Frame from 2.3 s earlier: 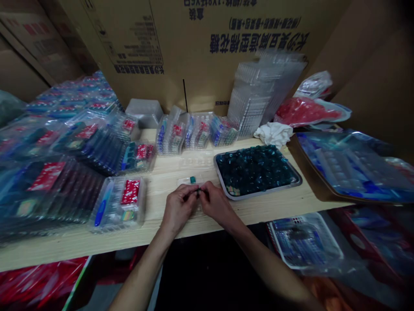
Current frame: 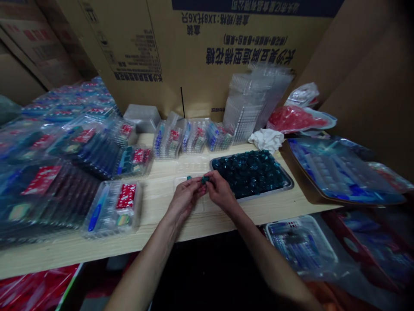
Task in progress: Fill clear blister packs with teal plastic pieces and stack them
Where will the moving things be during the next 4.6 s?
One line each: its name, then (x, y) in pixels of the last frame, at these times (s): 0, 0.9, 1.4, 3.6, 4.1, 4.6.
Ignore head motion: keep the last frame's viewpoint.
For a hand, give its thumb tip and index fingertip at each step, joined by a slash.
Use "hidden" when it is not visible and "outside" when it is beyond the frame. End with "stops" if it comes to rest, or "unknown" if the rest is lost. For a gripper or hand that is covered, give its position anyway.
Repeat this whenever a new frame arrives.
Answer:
teal plastic piece: (204, 181) (196, 191) (191, 188) hidden hidden hidden
left hand: (204, 182)/(202, 179) (198, 189)/(195, 188) (192, 190)/(190, 187) unknown
right hand: (207, 183)/(204, 178) (201, 193)/(202, 194) (192, 187)/(194, 191) (389, 255)/(383, 251) unknown

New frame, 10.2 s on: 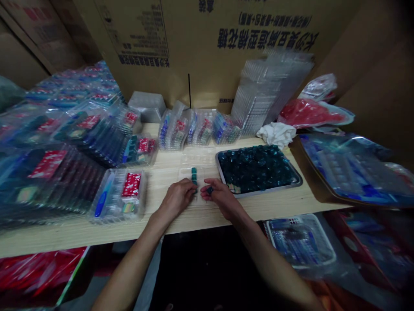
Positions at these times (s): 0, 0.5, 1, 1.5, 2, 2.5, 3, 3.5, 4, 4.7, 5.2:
teal plastic piece: (210, 190) (207, 189) (201, 188) hidden hidden hidden hidden (191, 193) (193, 195) (197, 198) (200, 199)
left hand: (193, 189)/(199, 189) (203, 191)/(205, 182) (203, 185)/(202, 183) (200, 197)/(202, 193) (197, 195)/(197, 194) (195, 189)/(194, 187) (195, 189)/(194, 185) (198, 197)/(196, 187) (192, 196)/(191, 190) (197, 201)/(205, 200) (192, 211)/(191, 201)
right hand: (207, 193)/(204, 182) (204, 193)/(204, 179) (202, 188)/(201, 191) (208, 192)/(202, 191) (208, 193)/(201, 194) (200, 198)/(194, 190) (202, 200)/(191, 194) (205, 199)/(192, 195) (207, 198)/(195, 193) (211, 200)/(201, 194) (212, 195)/(207, 183)

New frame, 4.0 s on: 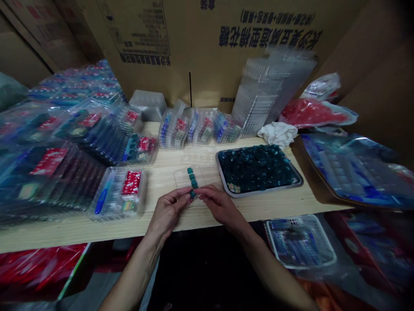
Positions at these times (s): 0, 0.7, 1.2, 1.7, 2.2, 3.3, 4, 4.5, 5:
clear blister tray: (191, 181) (191, 181) (192, 185) (189, 187) hidden (124, 186) (192, 179) (137, 191) (127, 190)
teal plastic piece: (190, 170) (192, 170) (192, 171) (189, 170) hidden (122, 161) (184, 162) (129, 179) (128, 174)
teal plastic piece: (192, 177) (193, 177) (193, 177) (191, 177) hidden (124, 172) (187, 169) (131, 184) (126, 181)
teal plastic piece: (194, 183) (195, 184) (195, 184) (194, 183) hidden (127, 182) (192, 176) (134, 189) (124, 188)
teal plastic piece: hidden (197, 190) (198, 191) (199, 189) hidden (133, 193) (197, 184) (137, 195) (121, 196)
teal plastic piece: (193, 194) (197, 197) (199, 198) (201, 196) hidden (135, 203) (200, 192) (139, 201) (119, 204)
blister pack with blue utensil and red sachet: (120, 191) (120, 191) (120, 191) (120, 191) (114, 196) (130, 183) (195, 177) (139, 189) (128, 189)
stack of blister packs with utensils and sachets: (121, 203) (121, 203) (121, 203) (121, 203) (121, 203) hidden (132, 196) (147, 189) (161, 182)
left hand: (192, 195)/(191, 189) (197, 200)/(205, 199) (192, 210)/(191, 200) (182, 209)/(182, 195) (62, 218)/(84, 203) (93, 209)/(80, 193) (122, 208)/(109, 196) unknown
right hand: (206, 197)/(195, 192) (211, 200)/(201, 193) (212, 194)/(207, 183) (195, 187)/(196, 178) (119, 191)/(119, 164) (132, 193)/(133, 176) (195, 182)/(200, 168) (135, 188)/(135, 167) unknown

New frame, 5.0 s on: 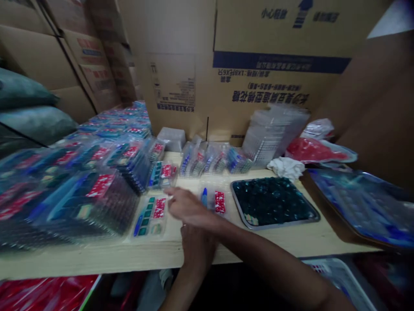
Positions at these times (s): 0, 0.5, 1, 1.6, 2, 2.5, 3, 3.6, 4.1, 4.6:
stack of blister packs with utensils and sachets: (184, 208) (195, 202) (188, 195) stops
clear blister tray: hidden (219, 180) (248, 179) (241, 209) (243, 215) stops
teal plastic piece: hidden hidden hidden hidden hidden (267, 189) (258, 187) (247, 185) hidden hidden

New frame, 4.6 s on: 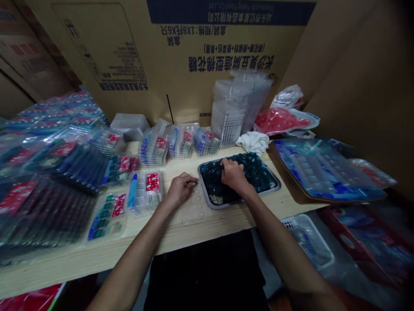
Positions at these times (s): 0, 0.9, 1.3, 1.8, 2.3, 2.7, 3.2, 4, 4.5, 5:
teal plastic piece: hidden (201, 179) (194, 186) hidden hidden hidden hidden (192, 184) stops
teal plastic piece: hidden hidden hidden hidden hidden hidden (209, 179) (194, 196) (194, 194) (194, 192)
teal plastic piece: hidden hidden hidden hidden hidden hidden (220, 180) (212, 191) (203, 192) (194, 196)
left hand: (193, 183)/(199, 182) (202, 179)/(202, 175) (192, 186)/(193, 183) (197, 193)/(201, 192) (210, 185)/(213, 186) (209, 179)/(208, 179) (208, 179)/(207, 175) (193, 198)/(198, 195) (201, 194)/(202, 190) (195, 197)/(194, 189)
right hand: (225, 171)/(222, 165) (205, 183)/(202, 177) (225, 177)/(221, 172) (226, 183)/(223, 177) (228, 181)/(226, 180) (233, 182)/(229, 179) (219, 181)/(218, 180) (214, 193)/(208, 188) (206, 198)/(203, 192) (216, 193)/(210, 189)

